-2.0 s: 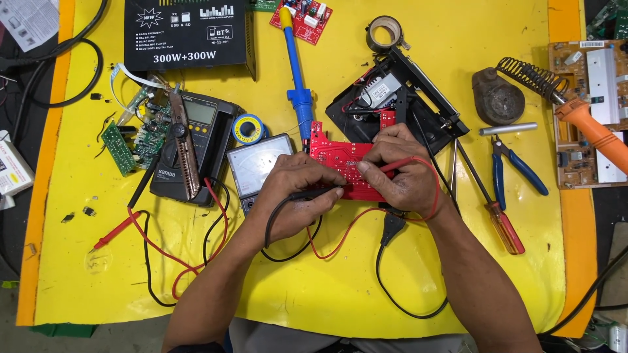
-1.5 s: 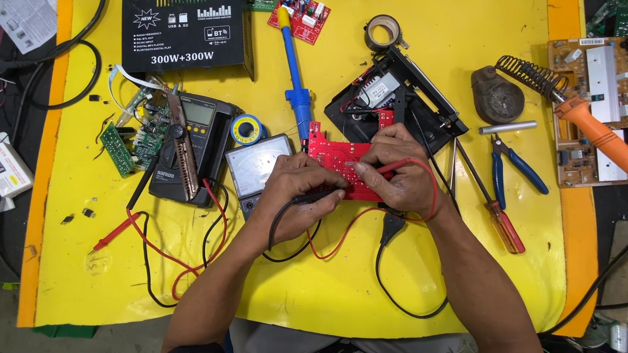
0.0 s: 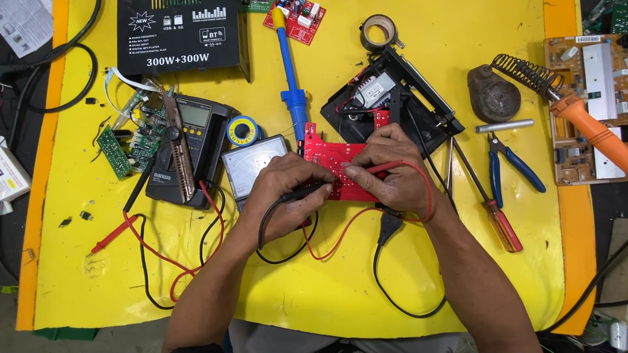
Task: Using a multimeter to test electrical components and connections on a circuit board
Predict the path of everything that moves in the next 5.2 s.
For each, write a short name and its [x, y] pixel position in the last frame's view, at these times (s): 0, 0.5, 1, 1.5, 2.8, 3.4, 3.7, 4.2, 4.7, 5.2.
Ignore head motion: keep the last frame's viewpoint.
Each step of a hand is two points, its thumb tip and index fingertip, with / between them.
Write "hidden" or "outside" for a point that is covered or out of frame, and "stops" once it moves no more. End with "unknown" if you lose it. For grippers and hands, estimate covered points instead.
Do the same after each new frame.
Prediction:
black multimeter probe: [303, 192] [310, 194] [310, 192] [315, 194] [319, 198] [314, 194] [316, 195] [310, 193] [304, 192] [303, 191]
left hand: [330, 186]/[337, 178] [336, 187]/[342, 179] [335, 187]/[341, 179] [341, 189]/[346, 180] [342, 189]/[347, 182] [340, 187]/[345, 178] [341, 187]/[347, 179] [336, 185]/[343, 176] [333, 186]/[338, 176] [330, 186]/[335, 177]
right hand: [346, 169]/[351, 171] [347, 164]/[352, 166] [346, 164]/[352, 166] [354, 156]/[359, 166] [357, 156]/[362, 167] [354, 156]/[359, 168] [352, 158]/[358, 166] [353, 156]/[358, 168] [350, 160]/[357, 168] [347, 167]/[352, 169]

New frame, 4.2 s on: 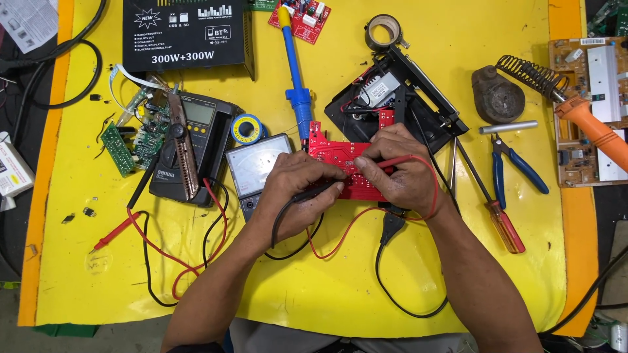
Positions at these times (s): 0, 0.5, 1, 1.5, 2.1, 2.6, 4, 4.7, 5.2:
red multimeter probe: [389, 163] [387, 163] [382, 165] [383, 164] [381, 180] [379, 184] [373, 185] [374, 168] [373, 171]
black multimeter probe: [314, 191] [308, 191] [307, 190] [312, 191] [291, 184] [299, 189] [303, 191] [292, 181] [298, 183]
left hand: [340, 184]/[347, 175] [337, 184]/[343, 175] [334, 185]/[339, 176] [337, 185]/[344, 177] [318, 181]/[323, 170] [325, 190]/[331, 179] [325, 192]/[331, 182] [319, 181]/[322, 169] [324, 179]/[326, 169]
right hand: [357, 155]/[362, 167] [354, 159]/[361, 167] [351, 166]/[356, 168] [350, 162]/[355, 166] [347, 178]/[349, 172] [345, 183]/[347, 178] [342, 183]/[343, 175] [347, 170]/[347, 162] [345, 171]/[345, 165]

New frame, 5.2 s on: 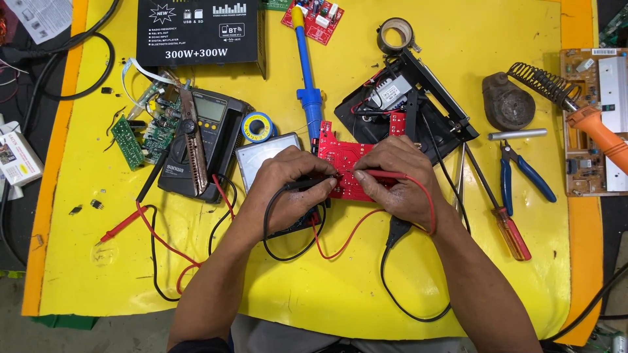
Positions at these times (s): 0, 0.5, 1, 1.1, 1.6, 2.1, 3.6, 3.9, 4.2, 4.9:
left hand: [333, 179]/[336, 170] [335, 181]/[336, 171] [330, 180]/[333, 171] [330, 181]/[333, 171] [330, 181]/[331, 171] [329, 186]/[329, 176] [333, 194]/[338, 187] [333, 196]/[337, 187] [334, 197]/[337, 187] [343, 200]/[346, 191]
right hand: [354, 173]/[355, 167] [353, 171]/[354, 166] [354, 174]/[356, 169] [354, 173]/[355, 168] [352, 175]/[351, 168] [352, 176]/[350, 169] [357, 182]/[360, 178] [355, 188]/[356, 184] [354, 189]/[354, 186] [359, 187]/[361, 185]

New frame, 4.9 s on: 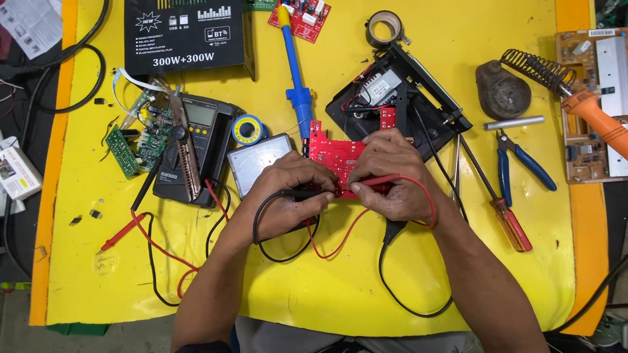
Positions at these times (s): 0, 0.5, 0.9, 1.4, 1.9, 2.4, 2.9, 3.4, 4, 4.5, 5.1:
red multimeter probe: [379, 180] [377, 181] [378, 180] [374, 181] [374, 181] [380, 173] [378, 175] [378, 175] [378, 176] [384, 163] [402, 158]
black multimeter probe: [303, 194] [304, 194] [306, 193] [299, 191] [298, 192] [294, 184] [297, 185] [298, 185] [298, 185] [294, 182] [328, 242]
left hand: [334, 199]/[337, 190] [333, 200]/[337, 190] [334, 197]/[337, 189] [328, 194]/[331, 186] [327, 195]/[331, 187] [323, 187]/[327, 178] [327, 186]/[329, 178] [327, 186]/[329, 178] [327, 187]/[329, 178] [325, 176]/[328, 165] [359, 208]/[363, 204]
right hand: [349, 185]/[351, 184] [349, 183]/[349, 181] [350, 183]/[350, 181] [348, 187]/[348, 182] [347, 187]/[347, 184] [350, 175]/[351, 170] [349, 177]/[350, 173] [349, 177]/[351, 176] [348, 177]/[351, 176] [356, 159]/[354, 155] [366, 150]/[378, 169]

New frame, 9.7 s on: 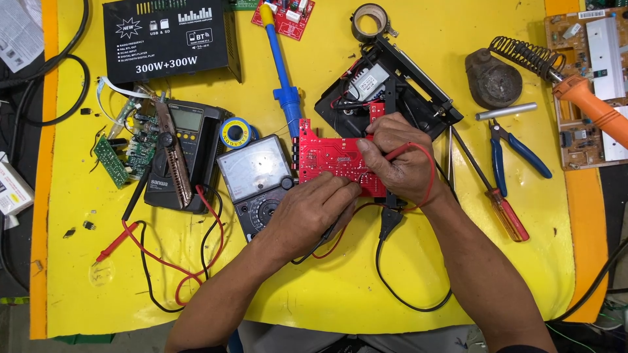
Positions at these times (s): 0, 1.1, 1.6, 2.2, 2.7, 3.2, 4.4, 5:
black multimeter probe: [327, 235] [327, 235] [327, 234] [326, 234] [326, 233] [327, 233] [324, 205] [331, 205]
left hand: [357, 202]/[361, 193] [359, 203]/[363, 195] [357, 202]/[361, 192] [357, 202]/[360, 193] [356, 201]/[361, 192] [357, 202]/[362, 192] [346, 189]/[354, 174] [352, 187]/[359, 176]

